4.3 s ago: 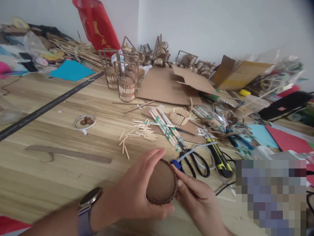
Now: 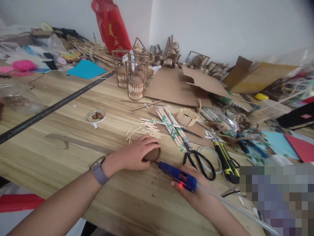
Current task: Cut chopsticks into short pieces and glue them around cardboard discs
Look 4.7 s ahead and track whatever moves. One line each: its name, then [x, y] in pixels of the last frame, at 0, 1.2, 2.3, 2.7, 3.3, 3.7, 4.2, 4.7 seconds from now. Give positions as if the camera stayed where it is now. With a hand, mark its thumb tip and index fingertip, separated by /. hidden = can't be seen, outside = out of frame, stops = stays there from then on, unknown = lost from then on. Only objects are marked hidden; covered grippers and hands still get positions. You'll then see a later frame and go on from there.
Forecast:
blue hot glue gun: [179, 176] [184, 172] [188, 160] stops
short chopstick piece: hidden hidden hidden hidden [161, 157] [159, 170] [156, 164] [154, 163]
short chopstick piece: hidden hidden hidden hidden [151, 166] [151, 174] stops
left hand: [146, 161]/[162, 148] [146, 162]/[162, 147] [146, 163]/[160, 138] [146, 163]/[161, 138] [146, 163]/[161, 139] [144, 162]/[162, 143] stops
right hand: [171, 179]/[180, 186] [174, 173]/[180, 179] [172, 141]/[170, 144] [162, 134]/[157, 134] [162, 159]/[162, 163] [163, 175]/[162, 179] [158, 164]/[155, 167] [159, 161]/[156, 165]

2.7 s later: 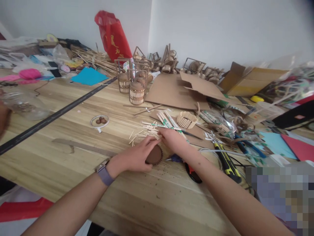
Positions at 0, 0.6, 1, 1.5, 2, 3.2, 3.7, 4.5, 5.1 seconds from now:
blue hot glue gun: [178, 159] [178, 159] [178, 159] [178, 159] [178, 159] [178, 159] [178, 159] [190, 158] [196, 156]
short chopstick piece: hidden [163, 158] [162, 172] [159, 166] [157, 165] hidden hidden [159, 162] [157, 161]
short chopstick piece: hidden [155, 167] [156, 174] stops
left hand: [149, 165]/[163, 140] [149, 166]/[162, 142] [147, 165]/[163, 145] [149, 166]/[164, 146] [150, 166]/[164, 146] [156, 167]/[166, 145] stops
right hand: [163, 137]/[159, 137] [165, 161]/[164, 164] [166, 176]/[165, 180] [161, 166]/[158, 169] [162, 163]/[159, 168] [160, 162]/[158, 169] [162, 162]/[158, 168] [192, 164]/[198, 169] [194, 166]/[194, 163]

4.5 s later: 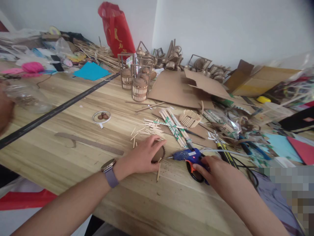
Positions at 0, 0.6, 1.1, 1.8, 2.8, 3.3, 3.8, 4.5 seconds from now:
blue hot glue gun: [191, 157] [200, 156] [192, 165] [185, 168] [184, 168] [184, 168] [186, 159] [190, 146]
right hand: [194, 163]/[200, 168] [196, 165]/[196, 162] [183, 171]/[180, 171] [179, 173]/[176, 171] stops

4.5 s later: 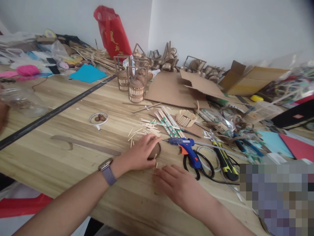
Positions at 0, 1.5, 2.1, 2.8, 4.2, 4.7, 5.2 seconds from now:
blue hot glue gun: [186, 147] [186, 147] [186, 147] [186, 147] [190, 158] [183, 161] [182, 162]
short chopstick piece: [156, 168] [156, 156] stops
right hand: [161, 180]/[157, 181] [161, 157]/[157, 158] [161, 156]/[158, 159] [172, 151]/[167, 148] [180, 162]/[177, 159] [177, 167]/[175, 169] [175, 167]/[173, 168]

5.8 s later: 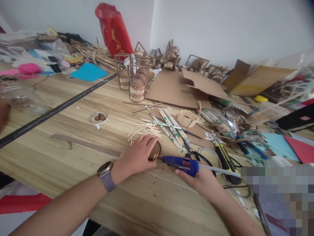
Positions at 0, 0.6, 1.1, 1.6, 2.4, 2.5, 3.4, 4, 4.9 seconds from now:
blue hot glue gun: [183, 165] [182, 164] [182, 164] [188, 158] [193, 143] [194, 143] stops
short chopstick piece: hidden hidden hidden hidden hidden hidden hidden [166, 143] [158, 156]
right hand: [175, 169]/[172, 167] [175, 169]/[173, 169] [175, 169]/[172, 168] [178, 161]/[176, 160] [196, 151]/[198, 143] [195, 152]/[200, 143] [162, 136]/[159, 138] [170, 145]/[161, 138] [162, 156]/[159, 158]

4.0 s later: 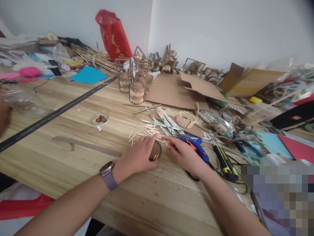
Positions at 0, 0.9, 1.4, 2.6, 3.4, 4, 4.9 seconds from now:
blue hot glue gun: [194, 144] [194, 144] [194, 144] [192, 140] [206, 144] [186, 159] [182, 161]
short chopstick piece: [166, 143] [158, 155] stops
right hand: [169, 145]/[161, 138] [162, 156]/[159, 158] [161, 155]/[158, 157] [189, 142]/[191, 144] [196, 152]/[198, 153] [178, 164]/[174, 161] [176, 166]/[173, 165]

